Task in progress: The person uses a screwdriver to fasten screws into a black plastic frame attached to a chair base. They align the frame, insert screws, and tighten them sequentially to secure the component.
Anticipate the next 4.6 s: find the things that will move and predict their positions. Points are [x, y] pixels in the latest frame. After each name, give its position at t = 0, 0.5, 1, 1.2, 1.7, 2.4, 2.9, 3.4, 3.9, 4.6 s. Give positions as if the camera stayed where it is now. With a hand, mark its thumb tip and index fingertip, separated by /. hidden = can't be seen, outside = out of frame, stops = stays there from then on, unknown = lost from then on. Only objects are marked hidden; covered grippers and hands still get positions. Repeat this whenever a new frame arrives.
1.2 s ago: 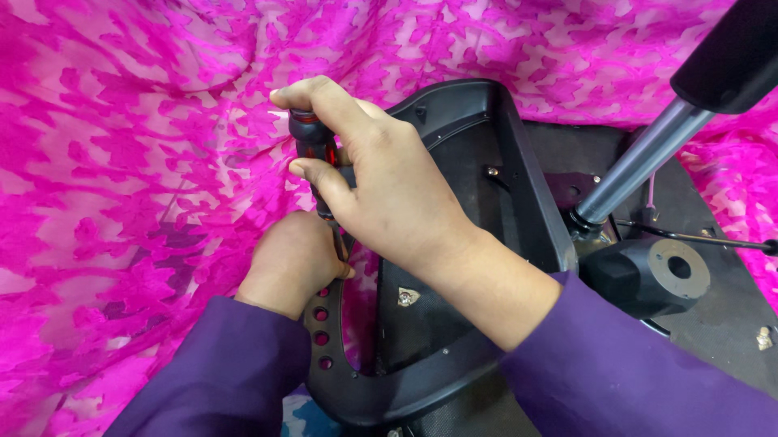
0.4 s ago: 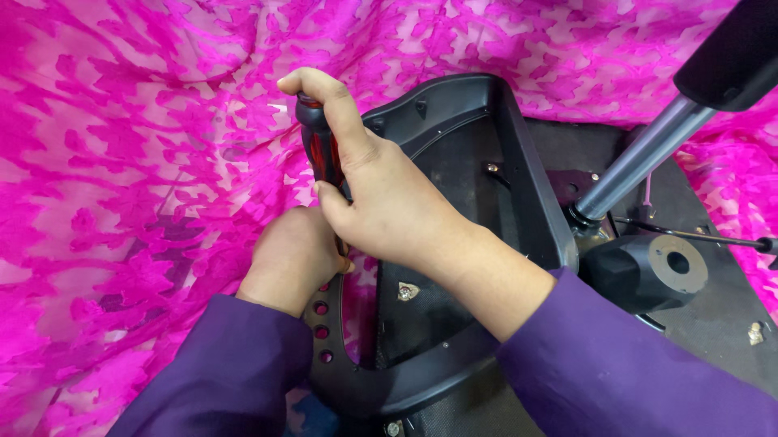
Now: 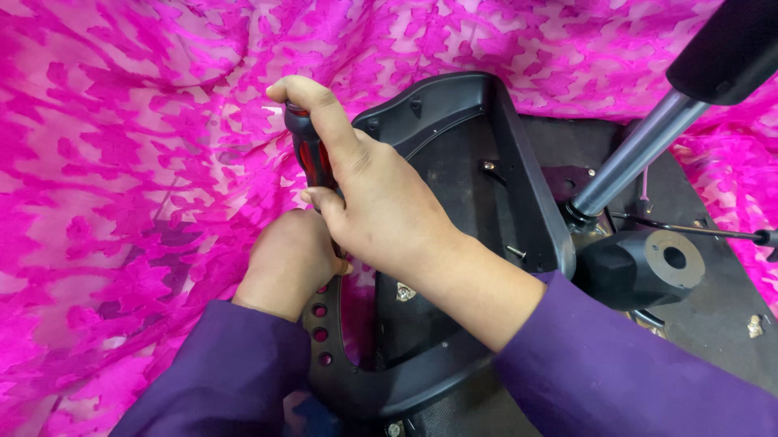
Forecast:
red and black screwdriver: [319, 178] [313, 179] [328, 180] [341, 183] [429, 157] outside [766, 254] [649, 229] [664, 224] [664, 224]
black plastic armrest frame with holes: [435, 243] [432, 245] [434, 243] [434, 245] [431, 244] [433, 240] [436, 235] [436, 235] [443, 229] [355, 221]
left hand: [342, 272]/[329, 251] [341, 260]/[331, 245] [341, 276]/[326, 247] [344, 275]/[326, 235] [350, 266]/[341, 237] [353, 243]/[350, 199] [489, 229]/[476, 181] [502, 247]/[482, 199] [566, 216]/[557, 167] [472, 172]/[462, 168]
right hand: [313, 190]/[285, 82] [307, 195]/[283, 80] [304, 199]/[302, 80] [302, 203]/[320, 79] [411, 104]/[473, 31] [729, 189]/[651, 127] [726, 192]/[706, 198] [642, 221]/[655, 175] [689, 176]/[673, 160] [576, 211]/[588, 153]

